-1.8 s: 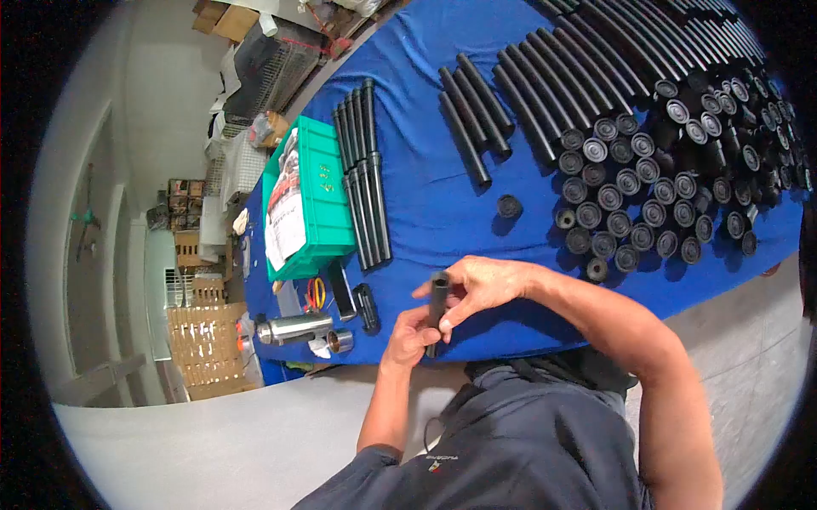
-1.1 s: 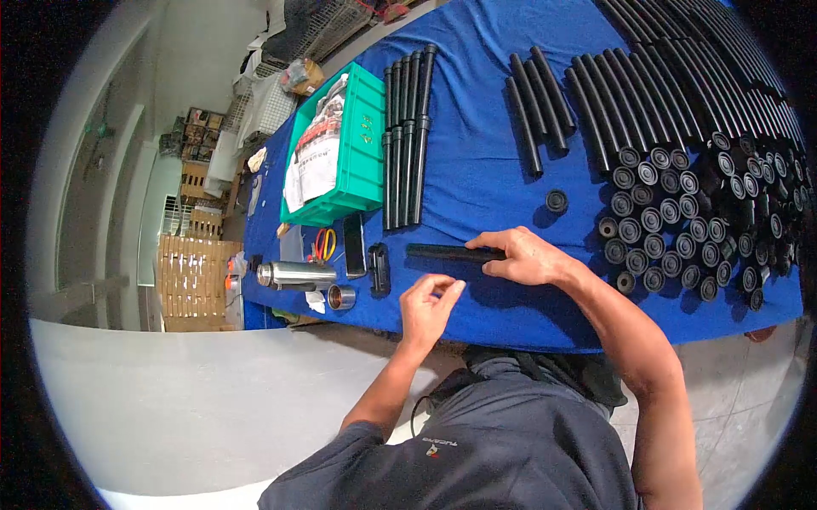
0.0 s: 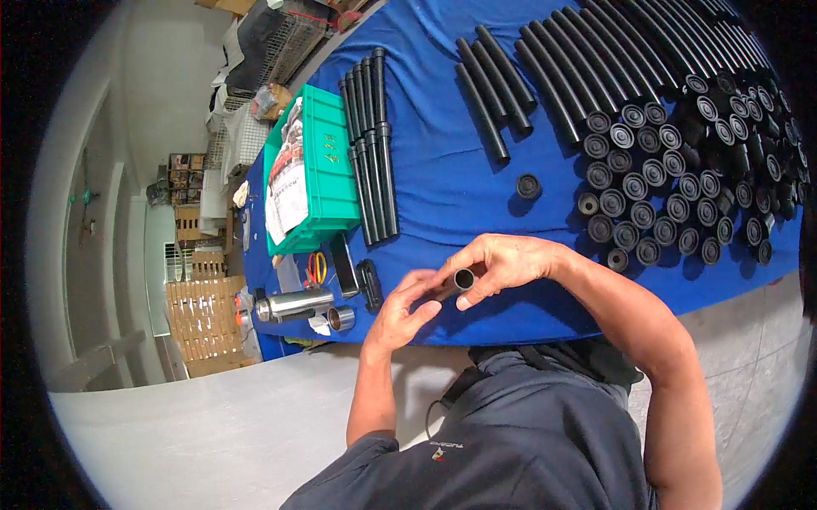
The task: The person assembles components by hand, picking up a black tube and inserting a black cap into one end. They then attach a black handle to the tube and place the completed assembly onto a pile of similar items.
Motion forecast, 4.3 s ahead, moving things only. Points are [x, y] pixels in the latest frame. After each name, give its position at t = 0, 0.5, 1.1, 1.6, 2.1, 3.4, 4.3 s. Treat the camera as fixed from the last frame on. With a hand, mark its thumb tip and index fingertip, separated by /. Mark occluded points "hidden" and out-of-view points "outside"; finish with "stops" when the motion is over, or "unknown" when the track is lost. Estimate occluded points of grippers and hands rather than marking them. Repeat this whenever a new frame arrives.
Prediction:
black plastic tube: [442, 289] [443, 276] [415, 269] [424, 265] [424, 263] [451, 267] [450, 270]
round black cap: [529, 187] [529, 187] [510, 191] [504, 252] [507, 259] [528, 288] [522, 295]
left hand: [443, 308]/[441, 280] [430, 283]/[456, 268] [438, 271]/[433, 249] [437, 268]/[434, 251] [441, 267]/[439, 250] [433, 266]/[433, 249] [439, 268]/[441, 252]
right hand: [461, 311]/[434, 291] [457, 300]/[458, 264] [517, 196]/[511, 190] [491, 271]/[493, 243] [493, 276]/[496, 250] [501, 296]/[509, 275] [499, 305]/[507, 278]

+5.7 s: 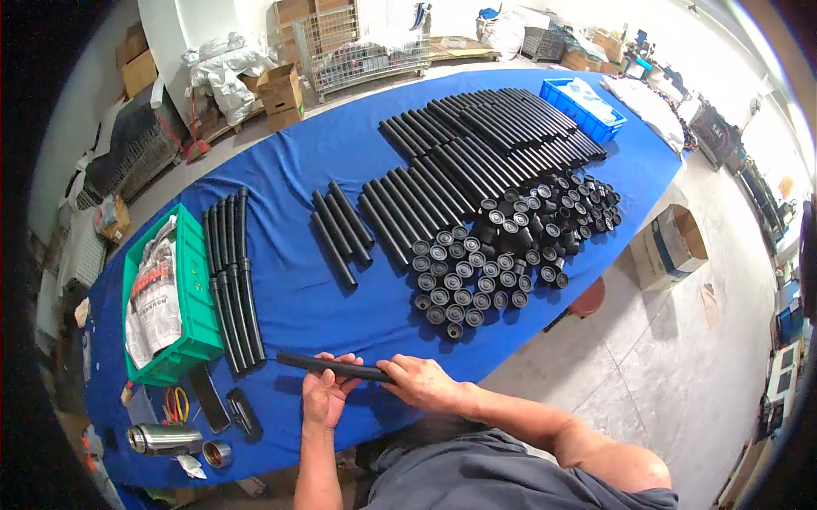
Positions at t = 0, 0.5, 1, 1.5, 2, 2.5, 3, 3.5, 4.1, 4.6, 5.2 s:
round black cap: hidden [397, 383] [400, 382] [402, 380] [405, 379] [408, 377] [410, 375] [413, 374] [406, 376] [401, 379] [400, 382]
left hand: [329, 370]/[328, 357] [331, 374]/[329, 360] [326, 369]/[329, 357] [327, 368]/[330, 355] [328, 372]/[328, 359] [326, 370]/[327, 356] [328, 369]/[328, 355] [326, 370]/[327, 357] [313, 362]/[316, 350] [326, 369]/[325, 353] [325, 367]/[327, 354]
right hand: [383, 384]/[381, 368] [391, 403]/[386, 388] [386, 386]/[384, 368] [386, 382]/[383, 362] [390, 387]/[388, 369] [392, 385]/[391, 367] [394, 387]/[391, 366] [396, 387]/[395, 371] [383, 383]/[377, 362] [387, 386]/[381, 379] [380, 390]/[379, 380]

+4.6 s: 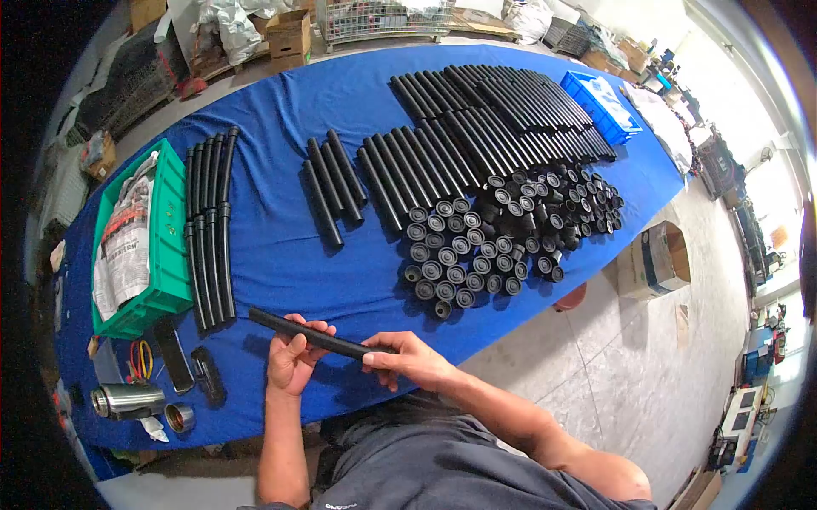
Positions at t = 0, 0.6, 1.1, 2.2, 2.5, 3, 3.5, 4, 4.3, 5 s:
black plastic tube: [314, 338] [315, 338] [314, 335] [318, 335] [317, 337] [321, 334] [253, 304] [238, 158] [240, 165] [235, 166]
round black cap: [382, 356] [381, 360] hidden [386, 351] [385, 351] [394, 335] [277, 247] [248, 122] [246, 128] [243, 130]
left hand: [301, 336]/[301, 318] [301, 335]/[304, 319] [305, 334]/[307, 319] [304, 334]/[306, 319] [304, 334]/[305, 319] [265, 337]/[271, 316] [264, 328]/[248, 320] [244, 151]/[232, 153] [246, 155]/[233, 157] [240, 158]/[224, 157]
right hand: [367, 363]/[360, 353] [359, 367]/[358, 354] [361, 362]/[361, 334] [366, 361]/[363, 341] [366, 357]/[363, 347] [373, 345]/[366, 330] [305, 283]/[299, 270] [294, 328]/[282, 326] [291, 325]/[280, 324] [290, 321]/[280, 321]

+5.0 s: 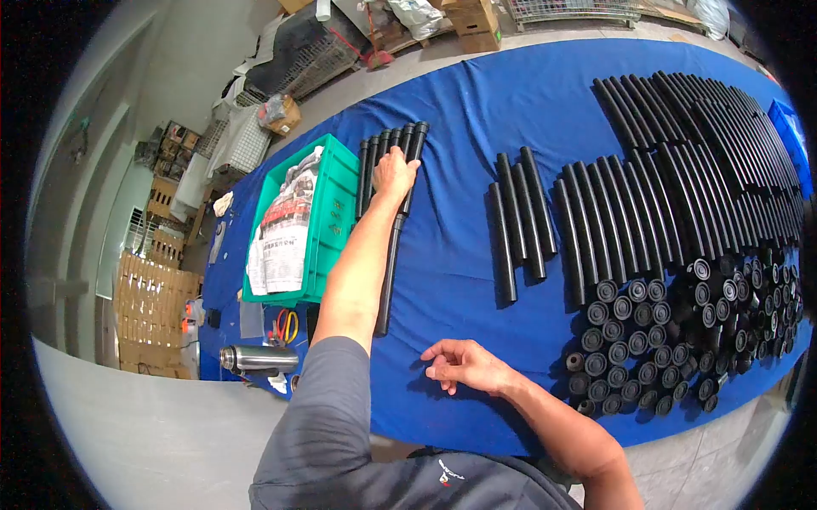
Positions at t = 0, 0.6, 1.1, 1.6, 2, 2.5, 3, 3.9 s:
black plastic tube: [503, 242] [503, 242] [503, 242] [502, 237] [470, 233] [467, 337] [443, 363] [431, 385]
round black cap: [586, 408] [586, 408] [586, 408] [586, 408] [586, 408] [586, 408] [513, 396] [513, 327]
left hand: [417, 163]/[399, 159] [419, 192]/[419, 171] [414, 192]/[415, 169] [524, 289]/[508, 223] [477, 267]/[469, 229] [465, 386]/[467, 350] [412, 398]/[414, 374] [409, 412]/[413, 394]
right hand: [428, 372]/[422, 362] [427, 373]/[423, 363] [427, 375]/[423, 365] [429, 401]/[430, 394] [433, 410]/[436, 400] [564, 440]/[578, 426] [508, 412]/[510, 409] [445, 416]/[432, 394]

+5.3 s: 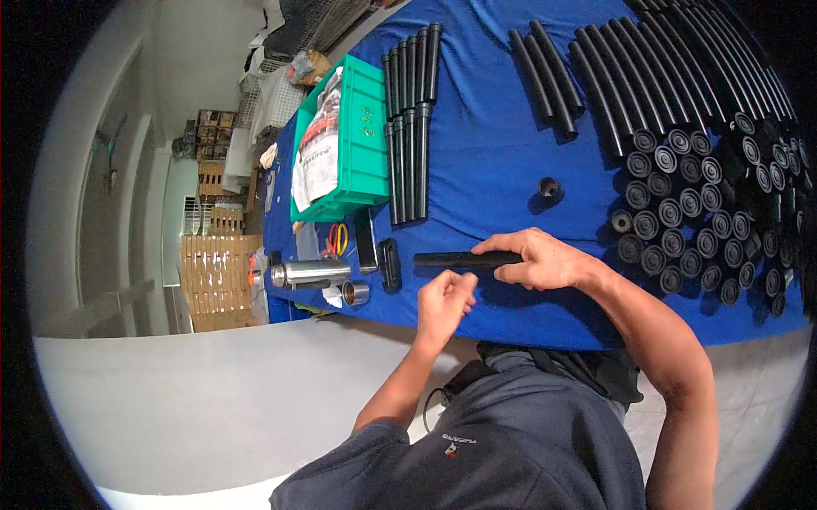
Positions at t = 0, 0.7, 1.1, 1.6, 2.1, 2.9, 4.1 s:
black plastic tube: [467, 260] [476, 278] [474, 278] [421, 253] [464, 256] [474, 265] [480, 184]
left hand: [478, 283]/[469, 288] [471, 300]/[467, 277] [463, 291]/[469, 274] [436, 269]/[434, 247] [442, 251]/[469, 250] [448, 268]/[480, 262] [482, 170]/[497, 199]
right hand: [503, 279]/[481, 253] [497, 293]/[462, 268] [495, 296]/[466, 271] [489, 294]/[469, 238] [494, 280]/[470, 250] [488, 275]/[481, 251] [497, 290]/[496, 281]

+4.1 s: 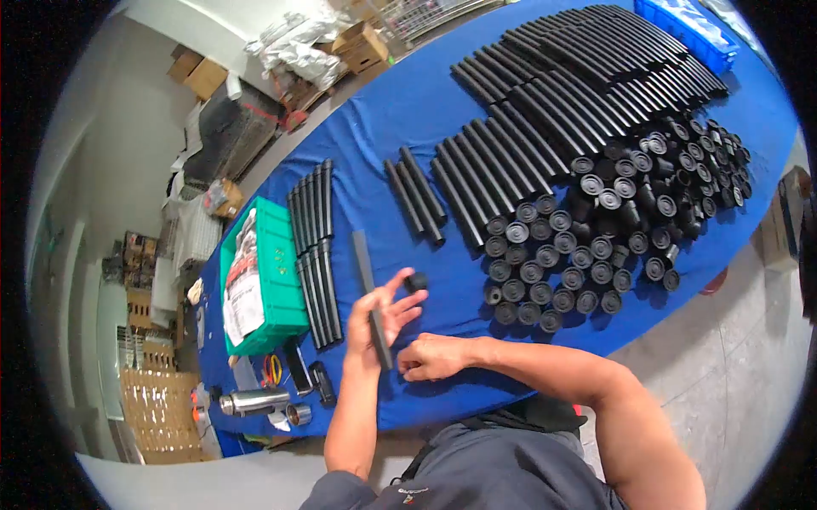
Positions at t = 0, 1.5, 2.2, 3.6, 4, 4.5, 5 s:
black plastic tube: [371, 302] [336, 351] [337, 354] [361, 357] stops
round black cap: [415, 282] [385, 340] [385, 339] [394, 335] stops
left hand: [371, 291]/[387, 310] [343, 347]/[336, 336] [349, 346]/[341, 340] [363, 362]/[367, 342] [366, 361]/[370, 343] [364, 363]/[366, 344] [362, 365]/[366, 349]
right hand: [410, 379]/[408, 373] [392, 344]/[386, 330] [397, 348]/[388, 328] [400, 348]/[396, 328] [402, 350]/[396, 330] [401, 350]/[394, 329] [401, 354]/[398, 337]

